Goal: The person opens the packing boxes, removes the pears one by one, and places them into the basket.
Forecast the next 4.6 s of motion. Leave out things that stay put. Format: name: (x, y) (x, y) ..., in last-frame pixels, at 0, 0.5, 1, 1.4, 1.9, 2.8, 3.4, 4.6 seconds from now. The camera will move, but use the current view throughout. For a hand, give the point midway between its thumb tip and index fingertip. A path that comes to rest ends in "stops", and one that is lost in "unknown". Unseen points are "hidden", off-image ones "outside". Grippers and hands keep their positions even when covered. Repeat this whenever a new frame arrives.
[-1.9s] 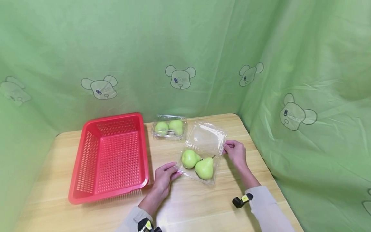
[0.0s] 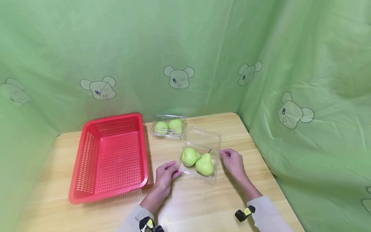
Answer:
green pear: (190, 157) (190, 157) (190, 157) (190, 157) (191, 156) (193, 155) (193, 155) (186, 145)
left hand: (187, 163) (188, 163) (187, 162) (190, 161) (197, 158) (200, 154) (201, 153) (194, 144)
right hand: (230, 151) (226, 156) stops

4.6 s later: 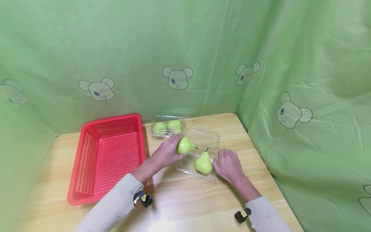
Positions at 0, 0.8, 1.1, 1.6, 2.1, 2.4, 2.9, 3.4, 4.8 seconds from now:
green pear: (185, 146) (165, 132) (153, 126) (135, 122) (122, 127) (117, 130) (110, 135) (107, 141) (110, 139)
left hand: (193, 144) (173, 132) (162, 126) (143, 123) (131, 127) (125, 131) (119, 139) (115, 144) (121, 138)

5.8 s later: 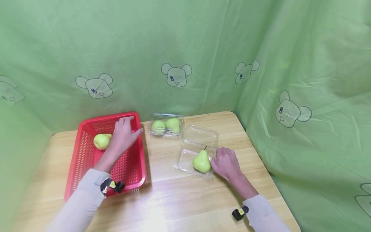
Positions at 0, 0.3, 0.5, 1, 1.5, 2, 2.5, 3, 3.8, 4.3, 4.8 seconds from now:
green pear: (202, 162) (202, 162) (202, 162) (202, 162) (202, 162) (202, 162) (203, 161) (203, 161) (201, 157) (193, 151) (182, 147)
left hand: (147, 123) (163, 127) (172, 130) (191, 139) (203, 148) (210, 157) (213, 160) (214, 160) (211, 155) (204, 150) (193, 146)

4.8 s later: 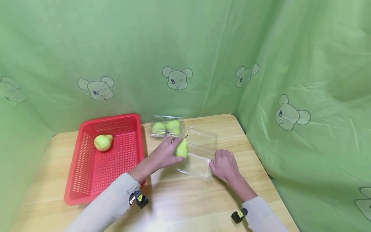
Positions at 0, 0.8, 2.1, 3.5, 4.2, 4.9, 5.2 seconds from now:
green pear: (181, 149) (164, 141) (131, 129) (126, 135) stops
left hand: (193, 148) (176, 140) (143, 128) (137, 134) stops

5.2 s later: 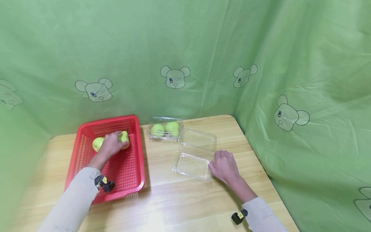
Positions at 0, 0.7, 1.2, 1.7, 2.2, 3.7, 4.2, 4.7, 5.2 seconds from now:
clear plastic clamshell box: (195, 155) (196, 155) (197, 155) (197, 156) (197, 155) (198, 155) (202, 153) (207, 148) (212, 142)
left hand: (135, 136) (139, 131) (148, 133) (163, 137) (174, 145) (185, 160) (192, 159) (201, 156) (207, 153)
right hand: (223, 161) (223, 161) (224, 161) (224, 161) (224, 161) (225, 161) (229, 156) (235, 149) (239, 142)

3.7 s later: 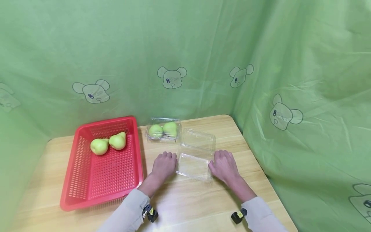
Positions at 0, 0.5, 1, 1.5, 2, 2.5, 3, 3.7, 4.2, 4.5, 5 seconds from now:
clear plastic clamshell box: (195, 155) (199, 152) (205, 147) (209, 142) (212, 137) stops
left hand: (183, 160) (190, 159) (199, 157) (205, 153) (209, 151) (212, 149) (207, 145) (189, 134) (173, 125) (163, 124) (156, 125)
right hand: (223, 160) (228, 156) (233, 148) (237, 141) (240, 138) (241, 134) (240, 133) (219, 127) (207, 126) (201, 125) (198, 129)

